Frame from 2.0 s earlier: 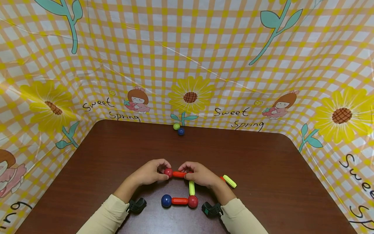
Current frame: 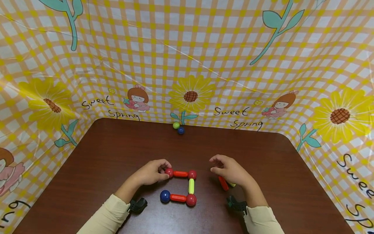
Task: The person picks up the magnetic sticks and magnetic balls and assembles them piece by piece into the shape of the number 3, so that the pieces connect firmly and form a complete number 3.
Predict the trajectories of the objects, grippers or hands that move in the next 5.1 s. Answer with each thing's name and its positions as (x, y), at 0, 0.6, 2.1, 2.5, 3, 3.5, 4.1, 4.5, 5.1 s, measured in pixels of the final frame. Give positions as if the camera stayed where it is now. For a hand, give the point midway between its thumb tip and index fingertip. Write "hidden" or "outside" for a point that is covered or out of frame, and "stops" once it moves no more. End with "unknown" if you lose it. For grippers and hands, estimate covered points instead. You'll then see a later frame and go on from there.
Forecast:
yellow magnetic stick: (233, 184) (229, 180) (203, 163) (198, 161) (194, 163) stops
left hand: (180, 172) (180, 172) (178, 174) (178, 178) (179, 178) (177, 180) (178, 181) (178, 181) (183, 158)
right hand: (219, 165) (236, 177) (212, 160) (207, 158) (204, 159) (200, 159) stops

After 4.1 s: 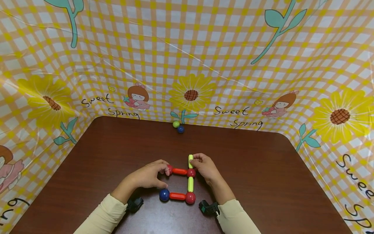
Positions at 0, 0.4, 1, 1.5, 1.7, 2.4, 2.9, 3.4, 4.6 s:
blue magnetic ball: (181, 129) (181, 129) (181, 129) (181, 129) (181, 130) (183, 133) (190, 139) (190, 150) (192, 154)
left hand: (178, 180) (178, 180) (183, 157) (191, 132) (192, 131) (196, 133) (200, 139) (201, 149) (184, 169)

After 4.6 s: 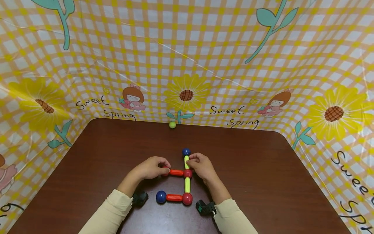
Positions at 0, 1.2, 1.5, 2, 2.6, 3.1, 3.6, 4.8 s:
red magnetic stick: hidden hidden hidden (216, 182) (216, 182) (212, 169) (203, 160) (180, 148)
right hand: (197, 159) (199, 160) (202, 158) (217, 165) (224, 179) (218, 166) (212, 160) (189, 148)

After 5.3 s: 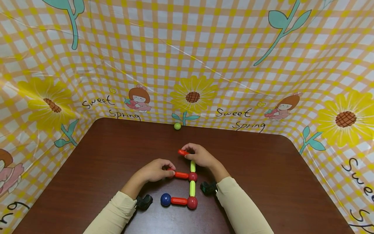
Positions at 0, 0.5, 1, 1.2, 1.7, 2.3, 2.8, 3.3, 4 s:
green magnetic ball: (178, 126) (178, 126) (178, 126) (178, 126) (178, 126) (177, 132) (175, 135) (171, 146) hidden
left hand: (185, 172) (185, 172) (185, 153) (185, 139) (190, 126) (190, 132) (188, 135) (184, 145) unknown

